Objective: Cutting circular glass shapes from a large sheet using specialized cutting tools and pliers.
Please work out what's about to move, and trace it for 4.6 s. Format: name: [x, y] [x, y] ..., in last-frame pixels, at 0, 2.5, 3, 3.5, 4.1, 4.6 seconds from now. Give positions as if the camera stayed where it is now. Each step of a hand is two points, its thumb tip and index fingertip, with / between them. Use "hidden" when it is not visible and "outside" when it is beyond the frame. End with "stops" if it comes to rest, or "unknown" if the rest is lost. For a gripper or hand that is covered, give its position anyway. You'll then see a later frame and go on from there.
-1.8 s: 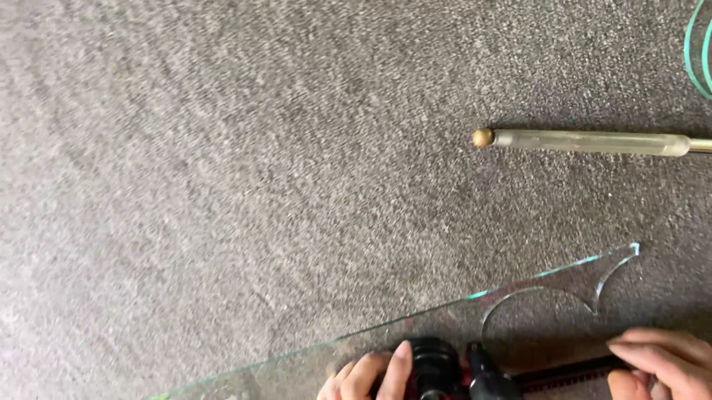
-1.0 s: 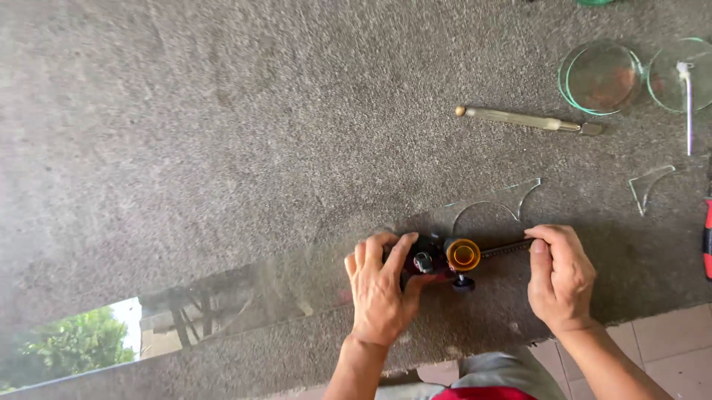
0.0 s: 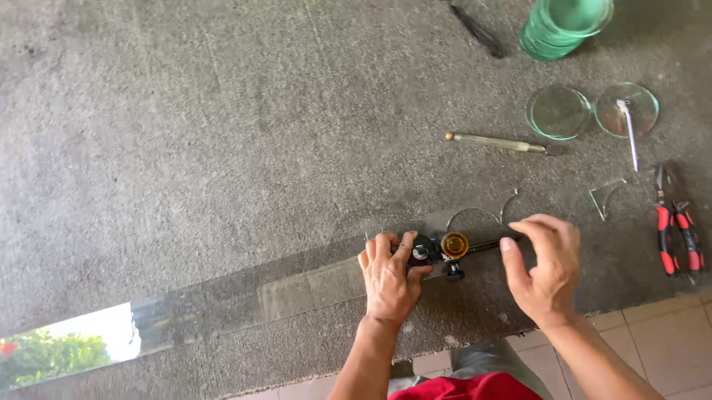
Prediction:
black circle cutter with orange cap: [442, 250] [443, 280] stops
white oil swab stick: [630, 134] [704, 94] outside outside [675, 307] hidden
left hand: [427, 268]/[414, 234] [313, 228]/[271, 225] unknown
right hand: [507, 239]/[513, 223] [711, 139]/[709, 143] unknown

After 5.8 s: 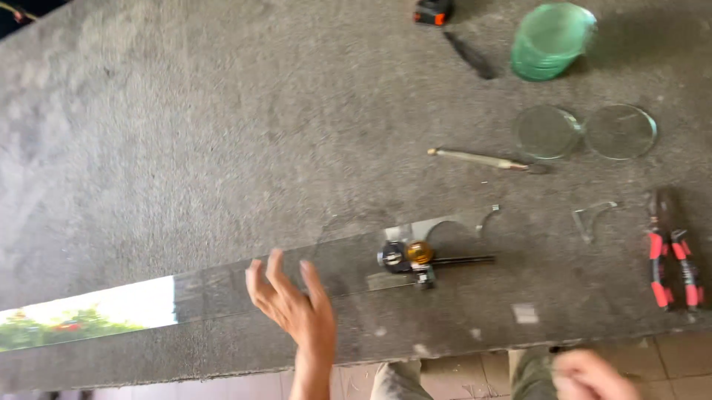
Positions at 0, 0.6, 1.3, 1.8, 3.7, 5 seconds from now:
black circle cutter with orange cap: [412, 258] [412, 258] [412, 258] [412, 258] [440, 298] [380, 290]
white oil swab stick: hidden [456, 269] [455, 263] [478, 204] hidden [665, 123]
left hand: [316, 265]/[286, 252] [280, 209]/[243, 204] [282, 212]/[247, 208] [284, 212]/[249, 208] unknown

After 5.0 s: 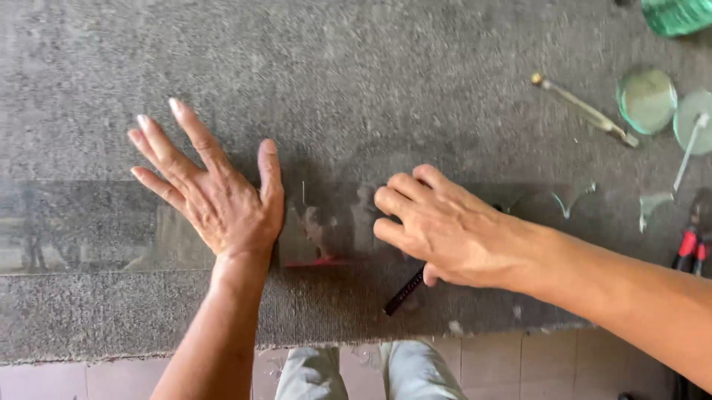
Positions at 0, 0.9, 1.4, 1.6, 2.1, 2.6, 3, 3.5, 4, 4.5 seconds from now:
black circle cutter with orange cap: [428, 267] [504, 223] [511, 199] [494, 229] [518, 263] [387, 98] [378, 104] [389, 63] stops
pen-style glass cutter: [585, 110] [585, 110] [585, 110] [585, 110] [624, 135] [570, 246] [538, 291] [613, 298] [538, 310] [518, 314]
left hand: [270, 145]/[172, 106] [276, 141]/[175, 104] [354, 144]/[297, 86] [488, 248]/[498, 196] [509, 281]/[500, 251] [411, 146]/[395, 132] [387, 142]/[345, 95] [344, 159]/[281, 98] stops
right hand: [427, 274]/[388, 228] [531, 238]/[590, 233] [508, 204]/[532, 171] [473, 227]/[494, 204] [647, 158]/[672, 143] [614, 284]/[628, 279] [565, 334]/[577, 324] [601, 318]/[583, 311] [519, 294]/[521, 283] [506, 284]/[521, 297]

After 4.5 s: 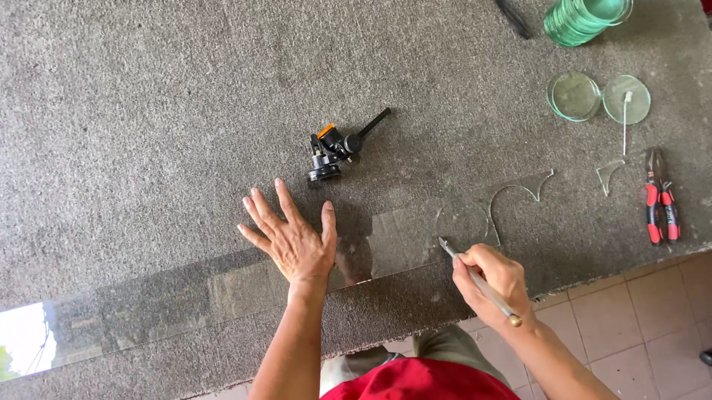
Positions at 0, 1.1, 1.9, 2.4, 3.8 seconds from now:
pen-style glass cutter: [481, 282] [527, 241] [490, 283] [492, 259] [511, 176]
long glass strip: [200, 298] [216, 255] [245, 254] [256, 256] [350, 247]
left hand: [328, 206]/[274, 181] [374, 231]/[385, 237] [371, 242]/[389, 247] [369, 246]/[390, 251] [404, 269]/[402, 274]
right hand: [456, 261]/[467, 267] [499, 221]/[506, 231] [473, 271]/[462, 278] [472, 266]/[462, 279] [503, 180]/[501, 180]

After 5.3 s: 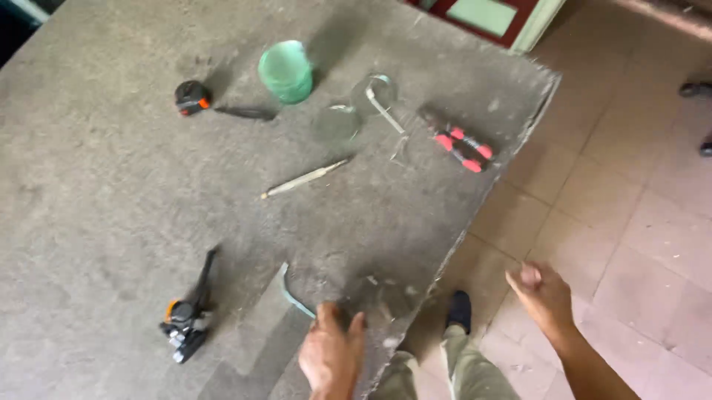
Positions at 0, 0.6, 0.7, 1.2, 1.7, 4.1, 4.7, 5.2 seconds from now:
long glass strip: [239, 372] [239, 372] [239, 372] [239, 372] [239, 372] [239, 372] outside [237, 344]
red and black pliers: [452, 139] [447, 131] [459, 162] [469, 316] [466, 308] hidden [368, 148] [368, 148]
clear glass disc: [380, 302] [374, 274] [377, 277] [390, 285] [389, 284] [335, 242] [335, 242] [304, 194]
left hand: [362, 314]/[335, 307] [372, 283]/[343, 276] [376, 283]/[346, 278] [390, 282]/[360, 274] [394, 283]/[361, 277] [420, 259]/[404, 247] [151, 353]/[102, 377] [172, 345]/[125, 369]
right hand: [513, 273]/[524, 265] [459, 157]/[466, 143] [468, 182]/[477, 181] [499, 337]/[471, 322] [491, 324]/[486, 322] unknown

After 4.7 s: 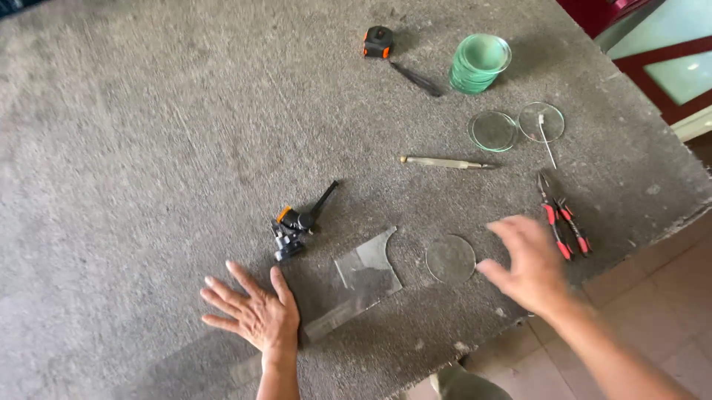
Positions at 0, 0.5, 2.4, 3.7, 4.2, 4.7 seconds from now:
black circle cutter with orange cap: [294, 228] [294, 228] [400, 318] [397, 328] [403, 325] [410, 322]
long glass strip: [217, 361] [329, 310] outside stops
clear glass disc: [449, 259] [465, 217] [415, 131] stops
left hand: [271, 271]/[222, 266] [290, 276]/[242, 271] [369, 348]/[351, 307] unknown
right hand: [486, 261]/[498, 223] [446, 234]/[453, 190] [427, 318]/[425, 302] [486, 299]/[485, 287] unknown

